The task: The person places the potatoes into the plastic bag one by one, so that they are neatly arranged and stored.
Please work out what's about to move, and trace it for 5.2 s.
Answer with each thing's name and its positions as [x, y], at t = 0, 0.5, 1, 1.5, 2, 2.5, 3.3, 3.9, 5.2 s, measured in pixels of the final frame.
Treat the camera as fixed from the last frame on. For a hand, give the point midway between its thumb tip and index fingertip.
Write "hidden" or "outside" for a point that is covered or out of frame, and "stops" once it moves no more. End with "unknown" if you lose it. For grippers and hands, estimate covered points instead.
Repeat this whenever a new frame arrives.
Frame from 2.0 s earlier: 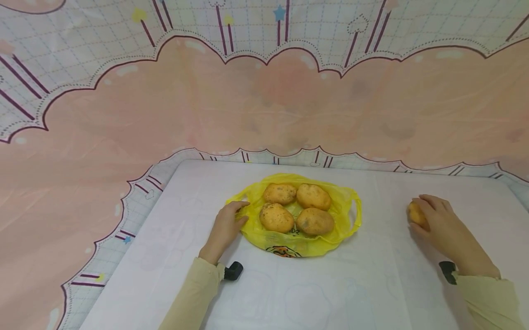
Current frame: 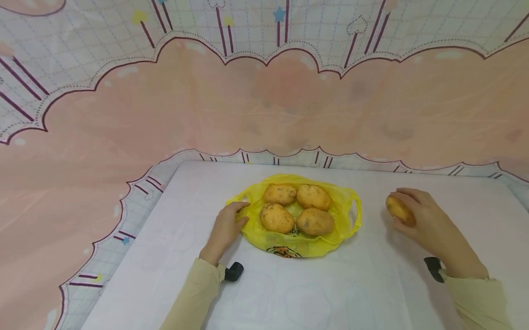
yellow-brown potato: [400, 210] [392, 209] [384, 205] [376, 199] [364, 201] [348, 201] [331, 199] [315, 200] [298, 202]
right hand: [386, 210] [378, 208] [371, 205] [365, 197] [352, 199] [337, 199] [319, 198] [302, 200] [285, 202]

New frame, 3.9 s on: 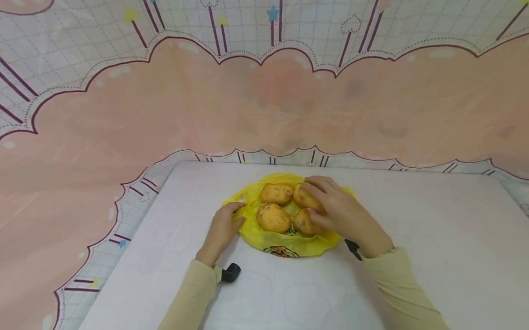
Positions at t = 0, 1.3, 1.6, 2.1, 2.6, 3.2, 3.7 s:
yellow-brown potato: [311, 199] [294, 201] stops
right hand: [298, 199] [281, 202] [280, 202] [277, 203] [275, 205] [278, 206] [286, 206]

